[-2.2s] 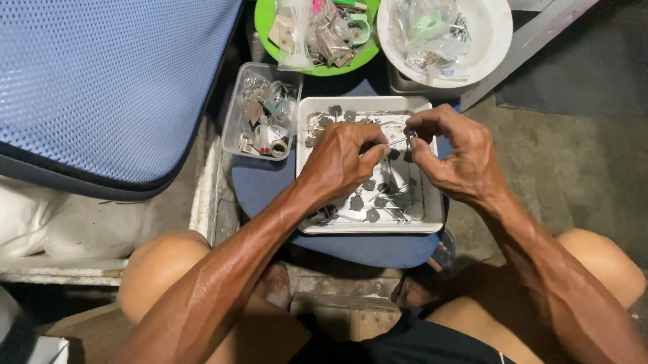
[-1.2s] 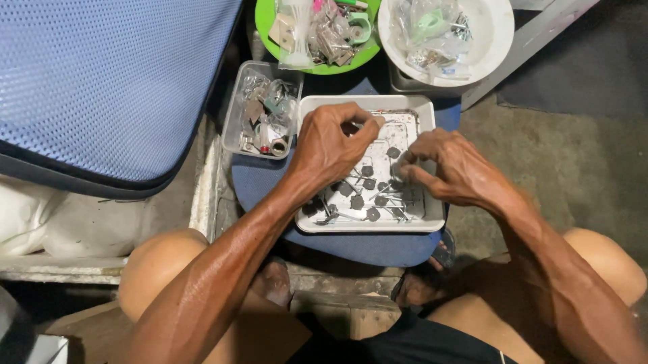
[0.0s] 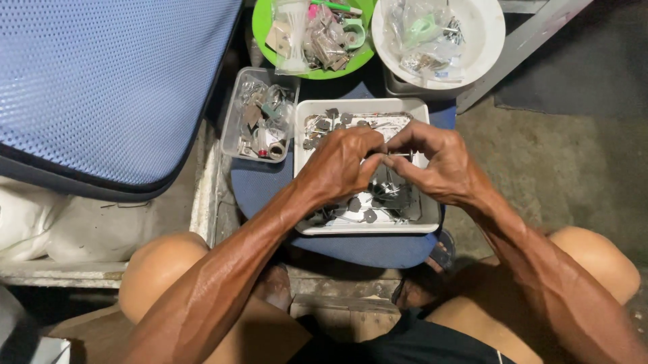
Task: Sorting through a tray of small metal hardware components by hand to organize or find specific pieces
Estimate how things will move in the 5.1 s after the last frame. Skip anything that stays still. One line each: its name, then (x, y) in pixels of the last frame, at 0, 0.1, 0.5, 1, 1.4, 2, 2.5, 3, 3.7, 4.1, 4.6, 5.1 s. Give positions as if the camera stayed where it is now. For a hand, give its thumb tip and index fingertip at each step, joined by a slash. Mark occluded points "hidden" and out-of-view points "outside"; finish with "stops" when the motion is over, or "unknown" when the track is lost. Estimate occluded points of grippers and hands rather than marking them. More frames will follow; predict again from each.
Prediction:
metal nail with dark washer: hidden hidden hidden (362, 128) (367, 129) (384, 118) (384, 141) (400, 128) (390, 155) hidden hidden hidden
left hand: (377, 154)/(383, 154) (374, 156)/(376, 153) (381, 154)/(384, 147) (375, 173)/(366, 169) (354, 118)/(354, 124) (366, 134)/(376, 131) (374, 146)/(374, 146) (376, 131)/(376, 132) (345, 160)/(339, 161) (349, 156)/(340, 154) (352, 150)/(358, 149) (368, 158)/(371, 155)
right hand: (386, 160)/(383, 146) (386, 153)/(384, 140) (389, 152)/(392, 141) (409, 150)/(409, 143) (379, 143)/(381, 131) (391, 116)/(388, 101) (385, 146)/(385, 131) (406, 133)/(410, 127) (397, 166)/(398, 158) (388, 162)/(388, 158) (388, 155)/(384, 149) (402, 147)/(396, 135)

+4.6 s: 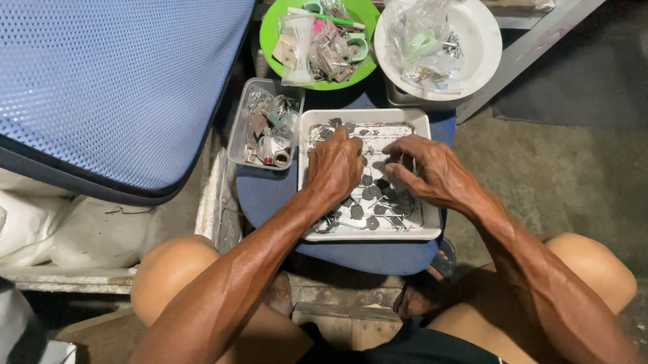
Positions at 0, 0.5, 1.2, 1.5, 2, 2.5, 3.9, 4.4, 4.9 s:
metal nail with dark washer: hidden (391, 159) (389, 152) (411, 147) hidden hidden hidden hidden hidden
metal nail with dark washer: hidden hidden hidden hidden hidden hidden hidden (383, 148) (383, 167)
left hand: (353, 158)/(359, 158) (368, 167)/(372, 164) (386, 159)/(387, 149) (378, 152)/(371, 144) (336, 158)/(331, 161) (329, 139)/(333, 136) (337, 145)/(333, 145) (376, 146)/(375, 147) (377, 160)/(370, 163)
right hand: (388, 163)/(384, 157) (402, 156)/(396, 144) (390, 155)/(389, 150) (416, 148)/(416, 143) (395, 177)/(394, 167) (396, 178)/(393, 167) (382, 179)/(380, 176) (382, 158)/(381, 141) (379, 166)/(385, 166)

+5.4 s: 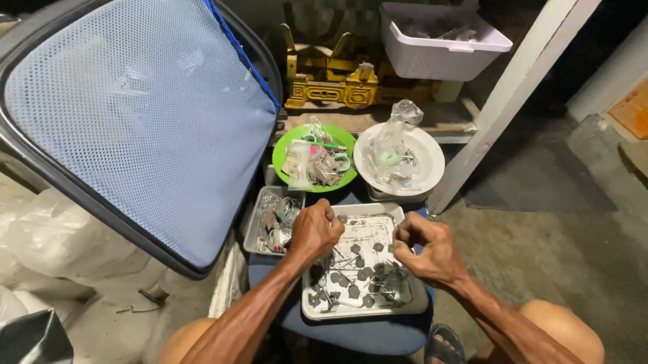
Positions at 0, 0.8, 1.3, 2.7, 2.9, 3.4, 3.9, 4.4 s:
left hand: (334, 224)/(330, 225) (322, 239)/(322, 240) (350, 237)/(348, 237) (346, 256)/(340, 251) (354, 262)/(351, 257) (361, 236)/(359, 235) (370, 244)/(362, 236) (370, 247)/(368, 240)
right hand: (393, 243)/(403, 242) (389, 281)/(385, 270) (369, 259)/(359, 232) (365, 262)/(363, 255) (364, 262)/(361, 254) (375, 247)/(368, 245) (373, 250)/(369, 246) (375, 248)/(374, 250)

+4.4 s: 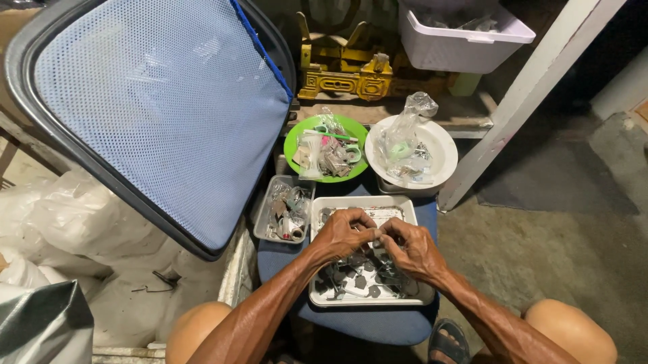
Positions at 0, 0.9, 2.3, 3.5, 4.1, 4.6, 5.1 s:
left hand: (378, 236)/(376, 229) (375, 244)/(367, 244) (332, 247)/(330, 248) (336, 279)/(336, 273) (333, 270)/(332, 274) (341, 269)/(340, 270) (355, 259)/(349, 260)
right hand: (383, 237)/(381, 238) (375, 252)/(378, 240) (387, 243)/(386, 241) (382, 258)/(379, 249) (360, 290)/(357, 286) (364, 265)/(361, 256) (368, 258)/(365, 251)

